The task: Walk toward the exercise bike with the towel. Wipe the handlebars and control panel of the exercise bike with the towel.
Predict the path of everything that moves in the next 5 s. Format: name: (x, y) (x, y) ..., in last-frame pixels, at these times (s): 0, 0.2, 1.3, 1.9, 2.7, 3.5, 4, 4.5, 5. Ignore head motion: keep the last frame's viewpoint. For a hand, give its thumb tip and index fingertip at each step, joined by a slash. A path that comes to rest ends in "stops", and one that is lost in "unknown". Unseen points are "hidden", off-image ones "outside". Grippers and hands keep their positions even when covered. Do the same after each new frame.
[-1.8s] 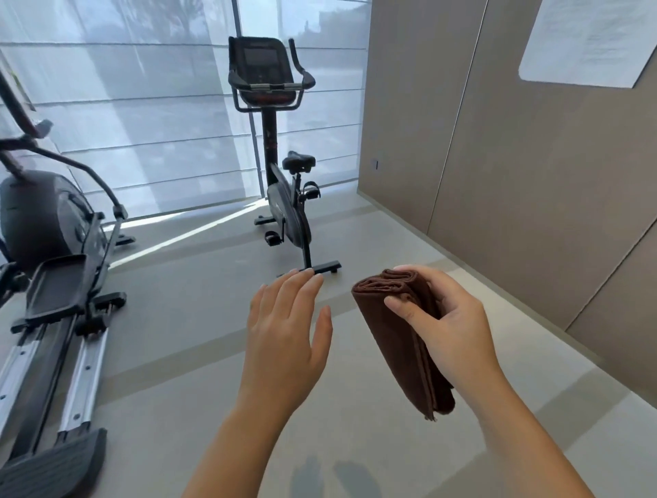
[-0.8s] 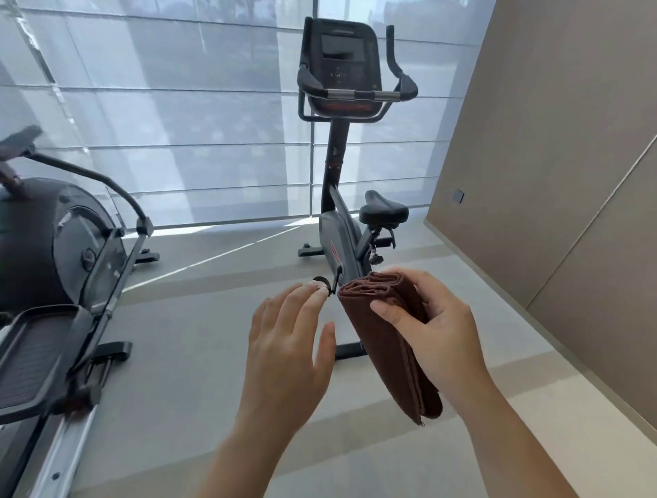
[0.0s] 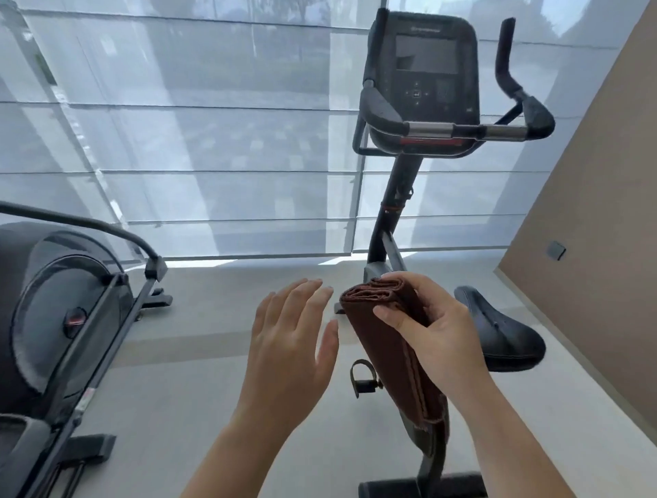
folded brown towel: (394, 347) (341, 266) (321, 88) (343, 63) (379, 30) (378, 23) (362, 49) (375, 41) (369, 33)
left hand: (332, 317)/(328, 290) (298, 248)/(297, 233) (313, 82)/(317, 74) (336, 54)/(344, 46) (354, 48)/(364, 41) (356, 46)/(366, 40) (352, 52)/(362, 48) (352, 45)/(363, 40) (354, 43)/(364, 37)
right hand: (372, 308)/(377, 284) (329, 243)/(331, 222) (324, 72)/(328, 66) (352, 39)/(353, 37) (377, 26)/(385, 9) (378, 27)/(380, 5) (365, 56)/(359, 39) (382, 30)/(379, 9) (376, 18)/(371, 15)

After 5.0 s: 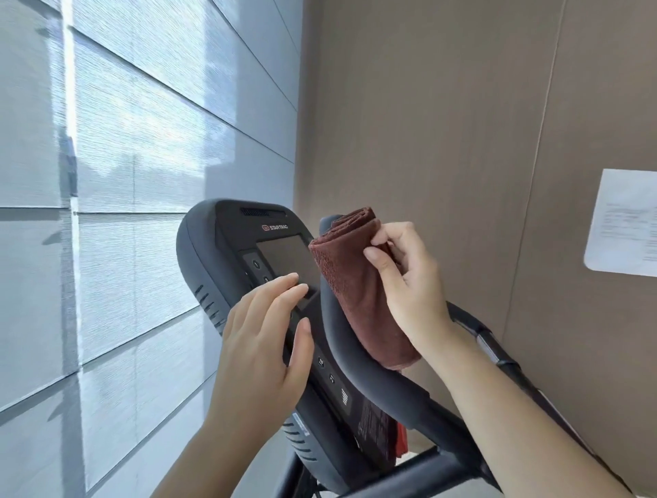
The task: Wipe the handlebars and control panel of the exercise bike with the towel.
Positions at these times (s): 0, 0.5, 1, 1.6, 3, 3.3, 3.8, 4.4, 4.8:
folded brown towel: (361, 287) (350, 258) (358, 295) (338, 277) (325, 303) (294, 265) (332, 332) (330, 315) (341, 325)
left hand: (304, 317)/(306, 288) (286, 318)/(295, 291) (270, 319)/(289, 297) (279, 302)/(294, 282) (242, 301)/(247, 298) (238, 304)/(245, 299) (235, 306)/(247, 300) (234, 292)/(243, 297) (254, 299)/(261, 288)
right hand: (366, 248)/(370, 244) (317, 268)/(363, 218) (342, 299)/(365, 248) (325, 284)/(348, 238) (322, 302)/(333, 273) (289, 257)/(306, 223) (330, 323)/(341, 306) (323, 303)/(348, 274) (324, 295)/(361, 257)

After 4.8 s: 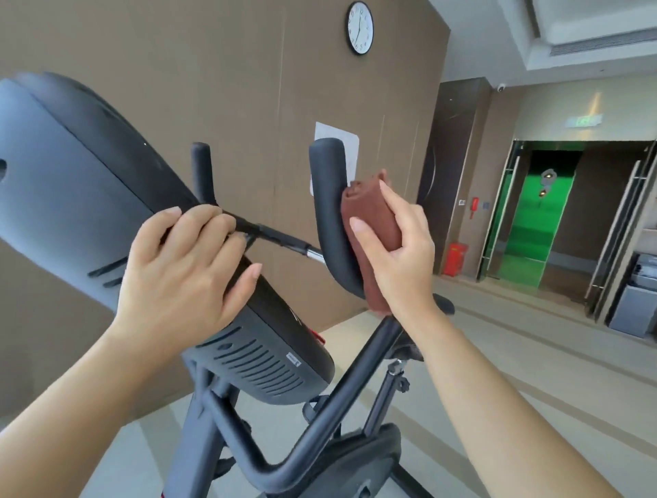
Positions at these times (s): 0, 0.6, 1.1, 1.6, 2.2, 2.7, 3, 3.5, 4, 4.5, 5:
folded brown towel: (374, 241) (385, 272) (364, 194) (380, 200) (382, 248) (354, 222) (349, 238) (339, 243) (336, 247) (365, 249) (422, 268)
left hand: (247, 246)/(219, 235) (302, 247)/(282, 231) (338, 225)/(327, 176) (343, 234)/(333, 182) (351, 218)/(320, 181) (339, 231)/(357, 199) (339, 230)/(342, 198) (334, 235)/(326, 205) (336, 232)/(331, 204) (347, 252)/(349, 217) (355, 270)/(356, 230)
right hand: (353, 220)/(377, 180) (365, 264)/(365, 226) (348, 163)/(358, 138) (361, 173)/(372, 150) (376, 261)/(372, 231) (356, 213)/(354, 185) (348, 213)/(343, 191) (344, 222)/(334, 210) (343, 215)/(327, 208) (370, 234)/(356, 212) (426, 282)/(424, 274)

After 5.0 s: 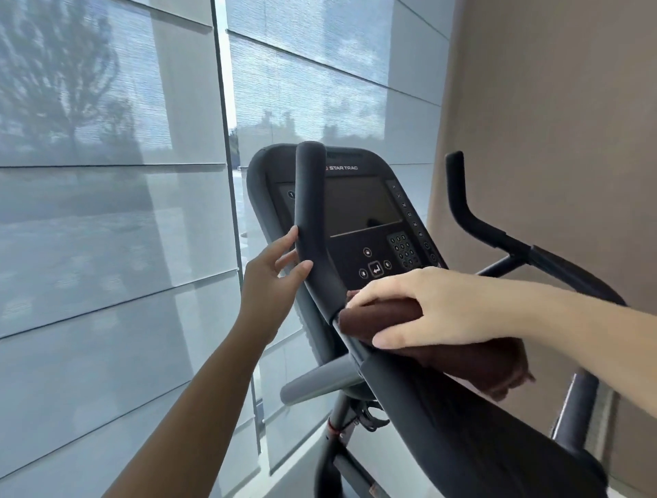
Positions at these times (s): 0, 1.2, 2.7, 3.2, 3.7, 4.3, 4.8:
folded brown towel: (436, 344) outside (587, 426) (626, 485) (481, 451) (432, 423) (491, 460)
left hand: (309, 262)/(299, 222) (363, 329)/(375, 329) (357, 335)/(361, 297) (356, 335)/(361, 304) (352, 321)/(359, 312) stops
right hand: (369, 339)/(337, 307) (524, 495)/(484, 400) (502, 409)/(479, 361) (553, 491)/(514, 432) (434, 442)/(402, 374) (378, 438)/(364, 385) (426, 431)/(420, 351)

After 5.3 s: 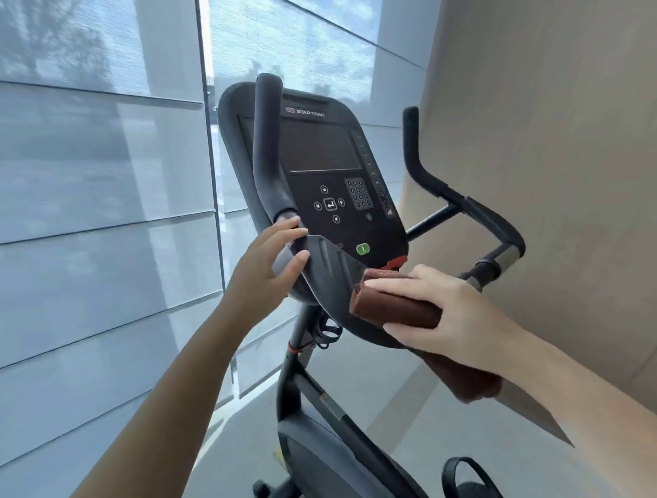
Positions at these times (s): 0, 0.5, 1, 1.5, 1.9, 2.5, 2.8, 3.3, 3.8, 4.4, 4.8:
folded brown towel: (423, 329) (420, 296) (391, 275) (430, 291) (476, 308) (454, 297) (451, 305) (463, 296) (465, 287) (481, 279) (468, 281)
left hand: (302, 250)/(307, 227) (338, 295)/(319, 255) (357, 302)/(331, 268) (375, 314)/(356, 290) (376, 309)/(356, 294) (372, 308)/(357, 294) (371, 308)/(356, 292) (374, 310)/(356, 293) (417, 317)/(405, 307) (419, 319)/(409, 311) (423, 321)/(408, 310)
right hand: (381, 323)/(360, 276) (381, 289)/(362, 247) (358, 266)/(335, 232) (401, 281)/(382, 242) (451, 291)/(441, 261) (440, 286)/(423, 268) (433, 284)/(418, 280) (452, 272)/(437, 272) (465, 285)/(448, 275) (475, 275)/(464, 265) (464, 284)/(453, 270)

